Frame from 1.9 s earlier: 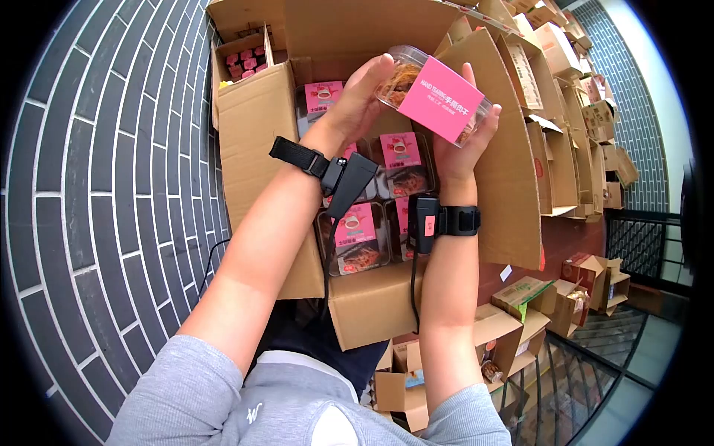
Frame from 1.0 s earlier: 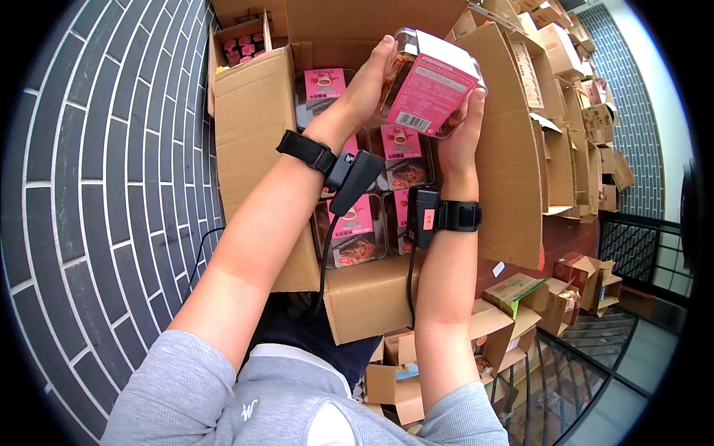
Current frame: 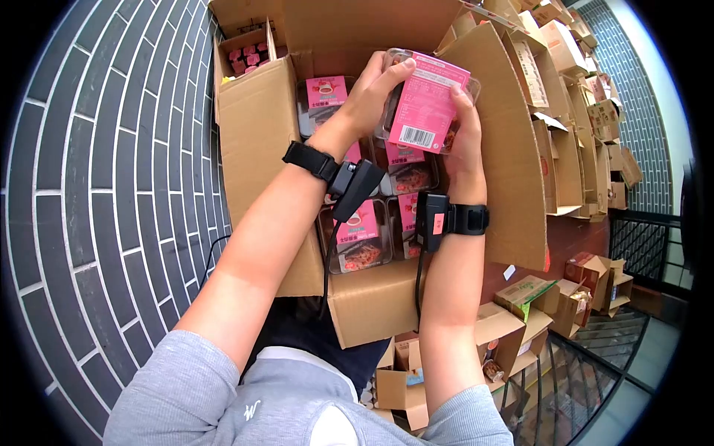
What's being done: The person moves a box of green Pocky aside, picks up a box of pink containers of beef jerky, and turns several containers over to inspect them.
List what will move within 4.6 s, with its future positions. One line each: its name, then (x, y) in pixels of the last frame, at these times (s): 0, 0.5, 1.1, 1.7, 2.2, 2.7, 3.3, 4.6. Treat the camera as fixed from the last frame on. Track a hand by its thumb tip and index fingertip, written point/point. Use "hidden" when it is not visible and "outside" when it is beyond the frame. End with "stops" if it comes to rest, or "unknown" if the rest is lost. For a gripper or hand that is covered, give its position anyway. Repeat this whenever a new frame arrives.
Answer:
clear beef jerky container with pink label: (428, 101) (427, 102) (426, 99) (426, 98) (425, 96) (425, 97) (424, 97) (416, 82)
left hand: (411, 59)/(412, 61) (408, 56)/(410, 63) (406, 53)/(408, 59) (404, 51)/(410, 58) (403, 51)/(407, 58) (403, 52)/(409, 57) (402, 52)/(407, 58) (376, 43)/(408, 50)
right hand: (457, 86)/(442, 78) (453, 87)/(440, 79) (461, 89)/(439, 77) (466, 91)/(440, 73) (463, 89)/(436, 72) (464, 88)/(440, 71) (462, 87)/(438, 73) (475, 90)/(457, 56)

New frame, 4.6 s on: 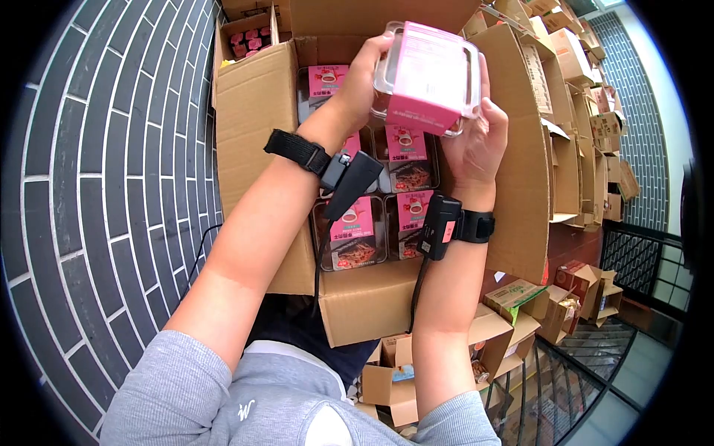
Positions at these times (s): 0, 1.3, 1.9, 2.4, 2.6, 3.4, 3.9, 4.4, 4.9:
clear beef jerky container with pink label: (427, 78) (458, 114) (433, 72) (431, 65) (427, 62) (418, 74) (434, 66) (430, 67) (417, 96)
left hand: (389, 33)/(422, 43) (430, 69)/(434, 100) (401, 29)/(429, 56) (385, 23)/(401, 33) (372, 16)/(400, 27) (406, 43)/(414, 45) (393, 27)/(431, 44) (323, 14)/(393, 21) (407, 39)/(420, 62)
right hand: (491, 92)/(473, 54) (534, 100)/(478, 62) (482, 83)/(442, 67) (447, 85)/(456, 61) (458, 87)/(455, 62) (502, 89)/(453, 70) (502, 88)/(468, 62) (477, 80)/(458, 64) (456, 79)/(454, 69)

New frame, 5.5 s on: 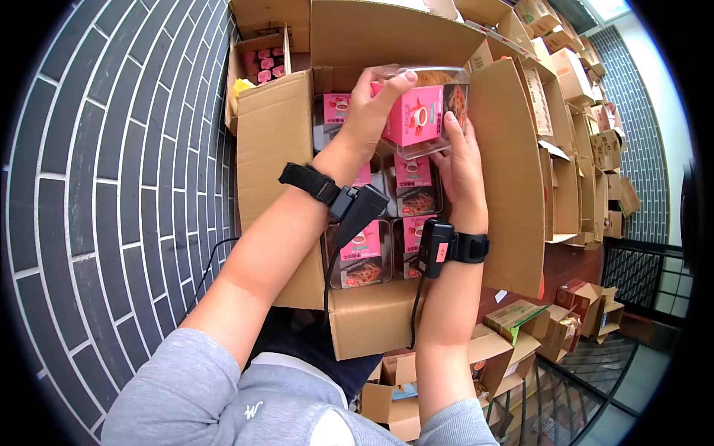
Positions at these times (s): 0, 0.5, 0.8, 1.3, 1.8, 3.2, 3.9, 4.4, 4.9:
clear beef jerky container with pink label: (422, 109) (433, 96) (450, 99) (565, 316) (523, 323) (486, 217) (480, 218) hidden hidden
left hand: (408, 72)/(403, 71) (398, 68)/(402, 63) (395, 88)/(405, 76) (539, 330)/(538, 288) (514, 339)/(501, 330) (386, 172)/(392, 176) (384, 168)/(391, 173) (381, 165)/(388, 169) (389, 175)/(389, 178)
right hand: (450, 113)/(449, 100) (457, 111)/(431, 101) (483, 123)/(486, 91) (589, 352)/(598, 292) (547, 329)/(540, 312) (503, 216)/(493, 208) (488, 218)/(477, 207) (507, 220)/(492, 210) (574, 272)/(576, 263)

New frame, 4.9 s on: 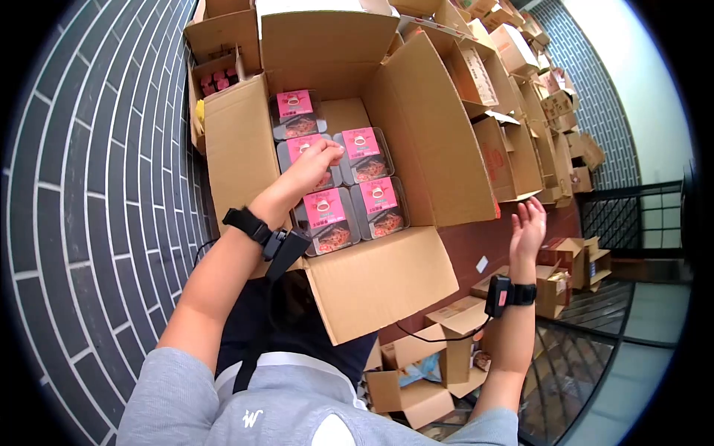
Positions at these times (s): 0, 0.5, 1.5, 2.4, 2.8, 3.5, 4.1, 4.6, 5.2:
clear beef jerky container with pink label: (364, 155) (364, 155) (364, 155) (364, 155) (366, 156) (363, 125) (363, 70) (377, 106) (372, 93)
left hand: (339, 144)/(340, 149) (345, 152)/(343, 151) (342, 146)/(335, 147) (377, 101)/(367, 96) (377, 144)/(367, 127) (380, 120)/(372, 98) (339, 44)/(356, 49) (358, 51)/(385, 62) (362, 53)/(377, 61)
right hand: (532, 203)/(532, 196) (385, 125)/(386, 118) (359, 131)/(366, 123) (384, 120)/(382, 104) (386, 116)/(384, 108) (402, 100)/(405, 89) (378, 93)/(412, 71) (428, 98)/(405, 78) (413, 90)/(400, 73)

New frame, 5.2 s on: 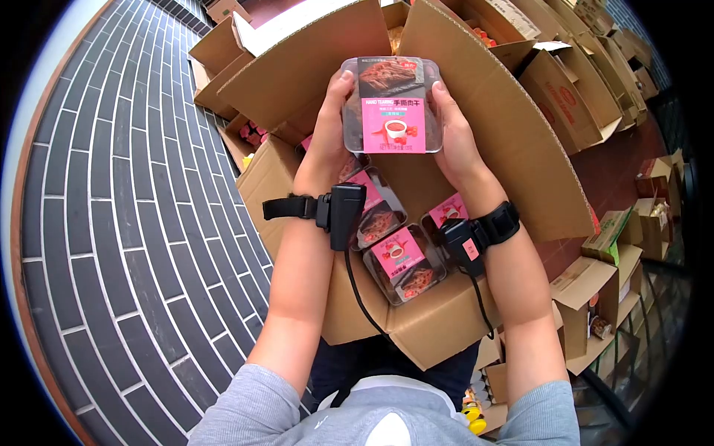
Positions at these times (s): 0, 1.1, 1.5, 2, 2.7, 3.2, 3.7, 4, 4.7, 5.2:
clear beef jerky container with pink label: (392, 106) (390, 112) (393, 112) (388, 114) (395, 116) (394, 110) (407, 105) (402, 109) (396, 112) (397, 115)
left hand: (346, 70)/(374, 65) (350, 78)/(377, 80) (353, 77)/(380, 79) (341, 78)/(354, 69) (351, 83)/(347, 82) (355, 81)/(374, 88) (400, 111)/(372, 70) (388, 99)/(372, 75) (343, 76)/(378, 74) (355, 86)/(375, 75)
right hand: (437, 83)/(411, 65) (427, 91)/(407, 77) (430, 93)/(409, 80) (432, 88)/(401, 89) (428, 85)/(395, 91) (427, 93)/(407, 99) (450, 82)/(411, 104) (446, 79)/(403, 89) (436, 86)/(409, 89) (434, 87)/(410, 95)

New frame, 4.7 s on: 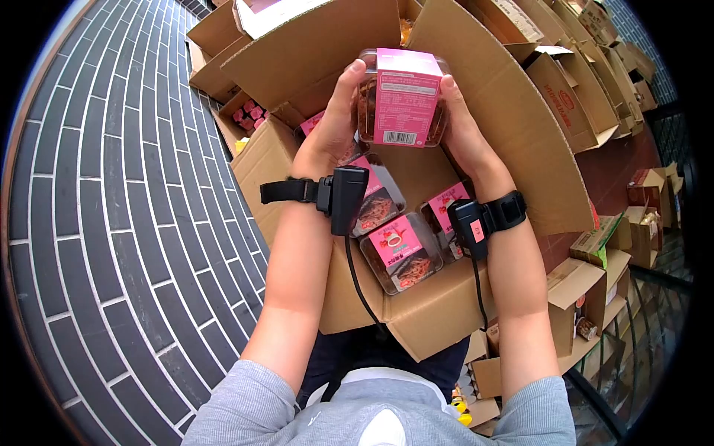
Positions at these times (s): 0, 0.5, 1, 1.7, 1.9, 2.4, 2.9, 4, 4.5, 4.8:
left hand: (357, 55)/(389, 59) (367, 68)/(386, 59) (365, 66)/(384, 65) (372, 73)/(383, 61) (372, 73)/(382, 61) unknown
right hand: (448, 75)/(417, 77) (445, 76)/(418, 83) (428, 86)/(419, 86) (430, 86)/(419, 88) (431, 85)/(419, 88) (430, 85)/(419, 86) (431, 85)/(418, 87) (431, 85)/(417, 85) (432, 98)/(419, 88) (434, 102)/(419, 88)

